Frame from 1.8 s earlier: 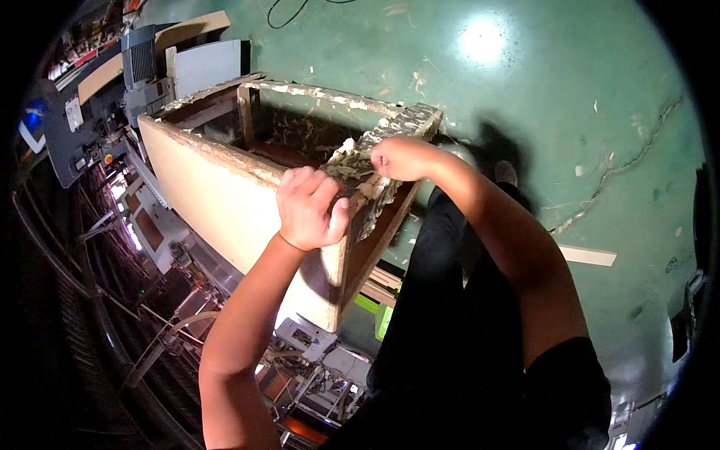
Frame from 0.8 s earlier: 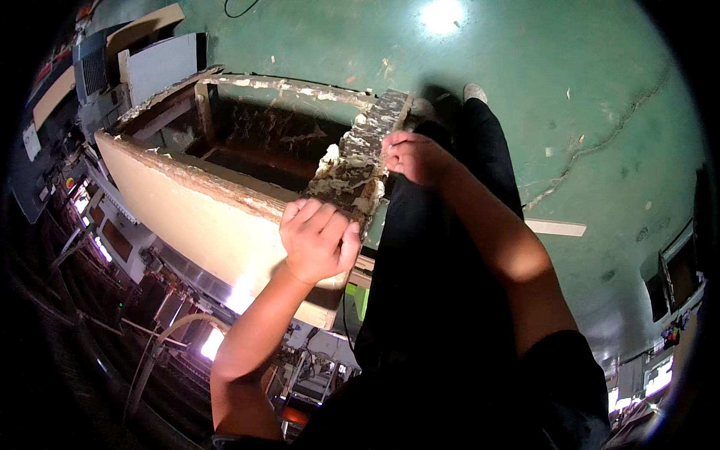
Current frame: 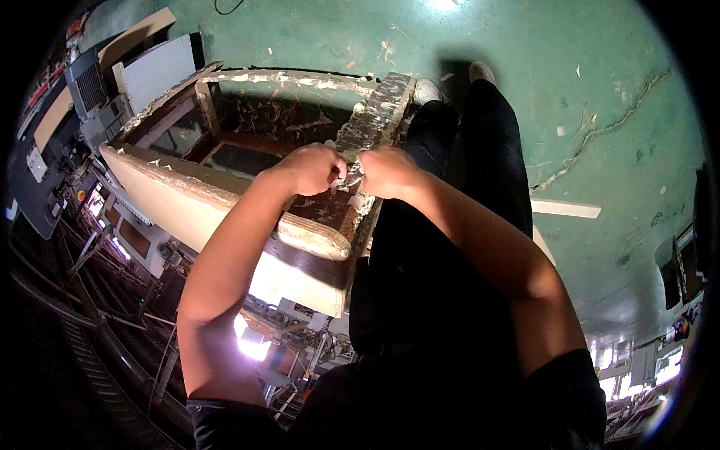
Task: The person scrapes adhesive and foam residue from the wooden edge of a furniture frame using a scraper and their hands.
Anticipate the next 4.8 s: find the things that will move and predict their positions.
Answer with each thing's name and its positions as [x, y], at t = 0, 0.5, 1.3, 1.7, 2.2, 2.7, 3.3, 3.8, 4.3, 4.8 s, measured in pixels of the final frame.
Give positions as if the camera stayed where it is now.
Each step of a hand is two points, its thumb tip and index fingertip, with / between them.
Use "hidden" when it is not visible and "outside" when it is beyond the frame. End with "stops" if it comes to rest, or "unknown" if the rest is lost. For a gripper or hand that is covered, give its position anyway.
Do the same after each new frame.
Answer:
left hand: [326, 178]/[338, 175] [335, 175]/[345, 172] [343, 174]/[351, 168] [340, 169]/[349, 165] [346, 166]/[354, 159] [343, 155]/[347, 150] [331, 157]/[331, 153] [331, 160]/[336, 155] [334, 184]/[343, 178] [337, 187]/[344, 180]
right hand: [368, 177]/[370, 171] [374, 177]/[375, 170] [367, 177]/[370, 173] [365, 177]/[370, 174] [362, 178]/[369, 174] [366, 179]/[367, 171] [364, 181]/[358, 178] [358, 181]/[358, 179] [369, 173]/[368, 172] [372, 141]/[368, 148]

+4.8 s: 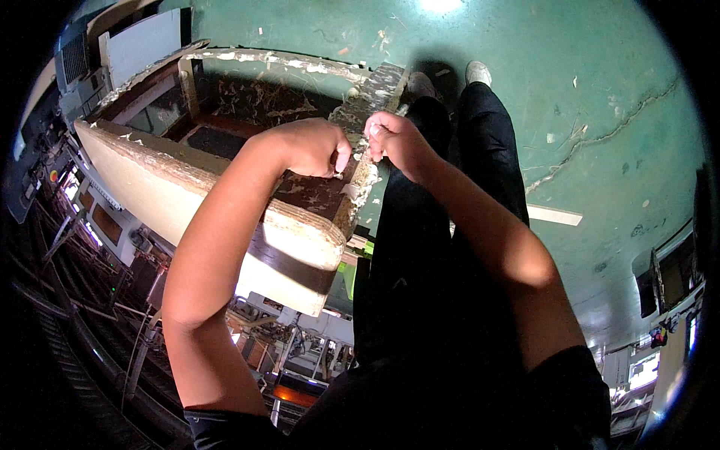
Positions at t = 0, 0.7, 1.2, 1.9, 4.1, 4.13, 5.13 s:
small thin metal scraper: hidden hidden hidden [330, 123] [340, 108] stops
left hand: [327, 175]/[335, 168] [328, 173]/[337, 169] [326, 170]/[341, 169] [322, 132]/[330, 126] [335, 117]/[343, 106] stops
right hand: [369, 128]/[363, 135] [385, 127]/[379, 134] [398, 144]/[392, 150] [331, 177]/[338, 170] [333, 166]/[343, 163] [333, 166]/[343, 163] [353, 121]/[346, 109]

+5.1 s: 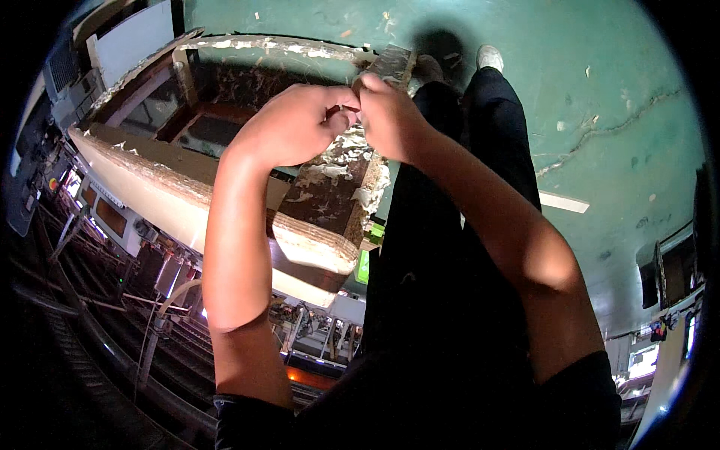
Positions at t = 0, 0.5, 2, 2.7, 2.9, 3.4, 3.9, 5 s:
small thin metal scraper: [347, 109] [303, 174] hidden hidden hidden hidden hidden [400, 181]
strip of white foam residue: [370, 196] [370, 196] [370, 196] [370, 196] [370, 196] [368, 196] [384, 206] [448, 167]
left hand: [344, 117]/[351, 106] [286, 172]/[289, 169] [401, 190]/[414, 185] [374, 170]/[394, 158] [371, 168]/[396, 163] [368, 167]/[390, 165] [402, 187]/[420, 198] [403, 190]/[408, 182]
right hand: [361, 117]/[354, 104] [320, 196]/[319, 193] [376, 161]/[397, 187] [383, 164]/[382, 182] [381, 163]/[378, 180] [376, 159]/[370, 179] [411, 188]/[397, 202] [440, 164]/[435, 146]

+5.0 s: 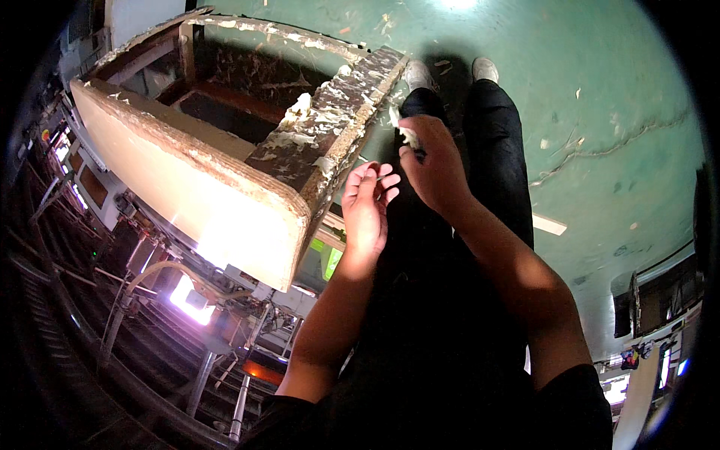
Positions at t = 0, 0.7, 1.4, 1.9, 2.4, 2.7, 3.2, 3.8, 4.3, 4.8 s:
small thin metal scraper: [368, 162] hidden hidden hidden hidden hidden [360, 195] [357, 192] hidden hidden
left hand: [369, 171]/[376, 164] [359, 190]/[365, 181] [352, 195]/[354, 179] [347, 197]/[359, 191] [352, 198]/[359, 188] [353, 197]/[362, 185] [353, 199]/[364, 195] [354, 193]/[361, 189] [336, 195]/[347, 179] [338, 198]/[351, 180]
right hand: [407, 146]/[404, 128] [344, 176]/[342, 169] [332, 195]/[337, 189] [332, 195]/[331, 188] [343, 200]/[344, 191] [335, 194]/[338, 178] [382, 197]/[374, 184] [349, 188]/[346, 175] [338, 193]/[341, 180] [334, 193]/[337, 181]

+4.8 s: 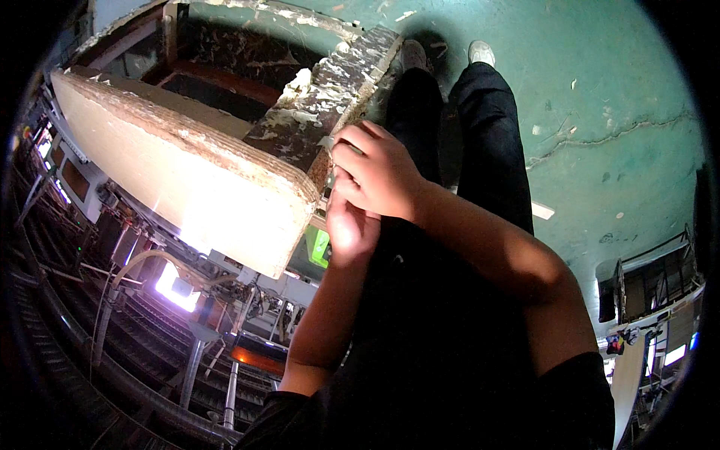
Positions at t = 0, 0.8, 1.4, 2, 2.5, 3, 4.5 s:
left hand: [338, 181]/[352, 161] [353, 179]/[361, 179] [359, 176]/[367, 164] [364, 145]/[373, 143] [363, 144]/[373, 147] [359, 148]/[366, 151] [368, 156]/[376, 159]
right hand: [338, 175]/[343, 162] [344, 170]/[344, 161] [350, 166]/[348, 154] [379, 115]/[375, 125] [352, 102]/[358, 125] [351, 104]/[361, 119] [363, 120]/[374, 119]

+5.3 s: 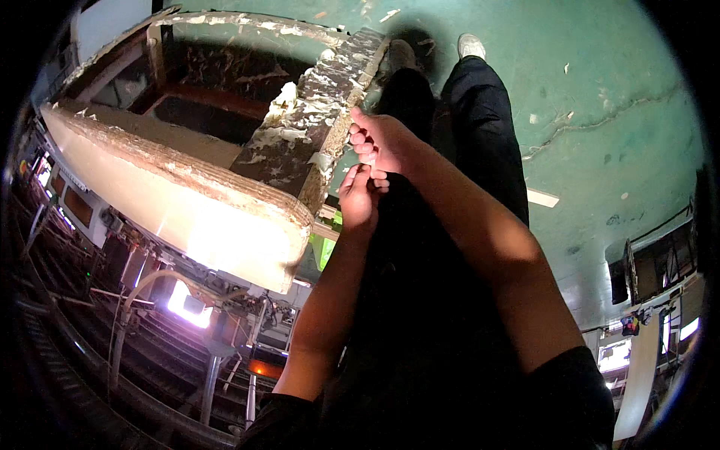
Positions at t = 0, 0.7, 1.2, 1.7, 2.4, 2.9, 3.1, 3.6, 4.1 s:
small thin metal scraper: [370, 174] [366, 167] [362, 161] [358, 142] [367, 146] [381, 155] [379, 154] [379, 149] [372, 142]
left hand: [362, 165]/[369, 165] [355, 172]/[361, 163] [360, 155]/[367, 157] [350, 130]/[363, 119] [355, 135]/[363, 129] [361, 145]/[368, 140] [362, 143]/[368, 140] [360, 140]/[368, 135] [356, 134]/[363, 129]
right hand: [353, 108]/[352, 131] [356, 117]/[356, 130] [423, 135]/[420, 141] [351, 124]/[356, 122] [354, 122]/[360, 123] [347, 108]/[350, 109] [352, 104]/[352, 108] [406, 133]/[405, 123] [367, 116]/[365, 103]

